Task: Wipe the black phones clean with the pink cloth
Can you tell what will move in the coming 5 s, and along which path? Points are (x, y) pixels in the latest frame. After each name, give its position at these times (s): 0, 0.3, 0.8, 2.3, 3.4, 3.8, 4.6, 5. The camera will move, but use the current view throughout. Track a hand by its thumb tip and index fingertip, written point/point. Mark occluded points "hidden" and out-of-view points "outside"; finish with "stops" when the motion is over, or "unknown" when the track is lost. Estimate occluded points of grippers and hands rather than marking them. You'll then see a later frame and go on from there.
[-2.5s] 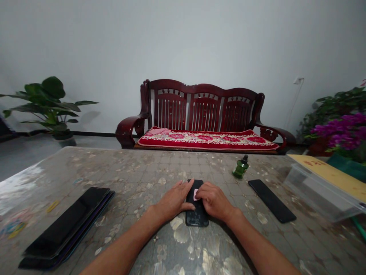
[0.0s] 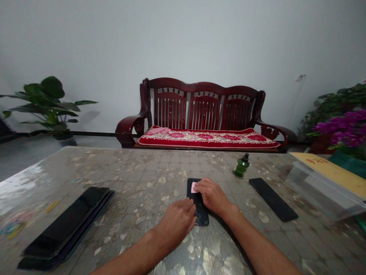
dark smartphone: (197, 202) (198, 202) (198, 201) (198, 202) (198, 198) (180, 193) (180, 191) (177, 191)
small pink cloth: (194, 187) (194, 184) (194, 185) (195, 185) (200, 188) (200, 187) (205, 184) (205, 184)
left hand: (194, 217)/(196, 212) (194, 217)/(196, 211) (194, 217)/(196, 211) (192, 215)/(194, 212) (205, 217)/(198, 192) (180, 212)/(187, 188) (176, 214)/(184, 183) (175, 209)/(184, 182)
right hand: (199, 190)/(193, 193) (199, 187)/(193, 190) (199, 188)/(193, 191) (202, 187)/(193, 188) (204, 189)/(197, 186) (203, 190)/(196, 183) (205, 187)/(204, 181) (205, 187)/(205, 180)

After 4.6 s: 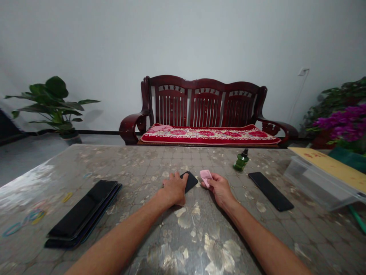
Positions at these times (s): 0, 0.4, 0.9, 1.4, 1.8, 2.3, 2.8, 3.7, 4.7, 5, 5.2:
dark smartphone: (183, 184) (180, 184) (181, 179) (192, 179) (191, 180) (192, 183) (190, 182) (194, 184) stops
small pink cloth: (206, 177) (206, 177) (206, 177) (212, 166) (206, 170) (198, 177) (197, 180) (200, 180) (211, 173) stops
left hand: (179, 205)/(186, 176) (178, 200)/(186, 176) (177, 181)/(182, 178) (193, 188)/(194, 185) (194, 189)/(198, 182) (197, 189)/(199, 176) (194, 189)/(197, 171) (192, 190)/(198, 188) (181, 192)/(184, 174) (181, 197)/(186, 174) (181, 196)/(186, 177)
right hand: (206, 180)/(205, 174) (206, 180)/(206, 174) (206, 181)/(206, 175) (212, 167)/(209, 162) (206, 172)/(200, 168) (210, 183)/(196, 177) (208, 185)/(195, 181) (209, 183)/(196, 182) (208, 177)/(204, 173) unknown

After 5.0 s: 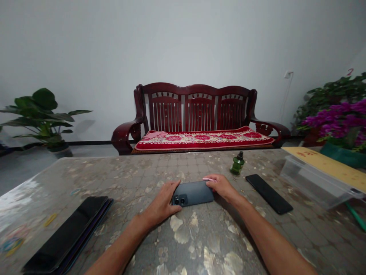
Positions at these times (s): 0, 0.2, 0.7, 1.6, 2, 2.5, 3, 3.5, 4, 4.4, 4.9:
dark smartphone: (192, 194) (193, 195) (192, 197) (192, 204) stops
small pink cloth: (208, 180) (208, 181) (202, 185) (202, 189) (196, 189) (198, 188) (197, 189) (194, 191) (191, 192) (191, 191) (197, 189)
left hand: (177, 208)/(182, 183) (177, 207)/(182, 185) (180, 210)/(183, 194) (176, 223)/(185, 213) (177, 222)/(186, 215) (178, 223)/(187, 216) (177, 224)/(186, 216) stops

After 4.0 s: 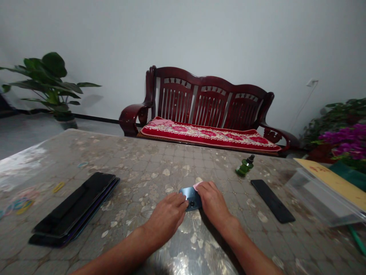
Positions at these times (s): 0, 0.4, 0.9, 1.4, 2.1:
dark smartphone: (194, 199) (194, 198) (195, 198) (197, 197) (203, 196)
small pink cloth: (197, 186) (197, 184) (202, 183) (207, 186) (216, 193)
left hand: (183, 212)/(188, 209) (183, 211)/(188, 210) (182, 212)/(188, 209) (183, 212)/(187, 210) (189, 210)/(193, 201)
right hand: (199, 192)/(192, 190) (199, 190)/(192, 188) (207, 188)/(199, 186) (211, 188)/(204, 188) (221, 194)/(211, 195)

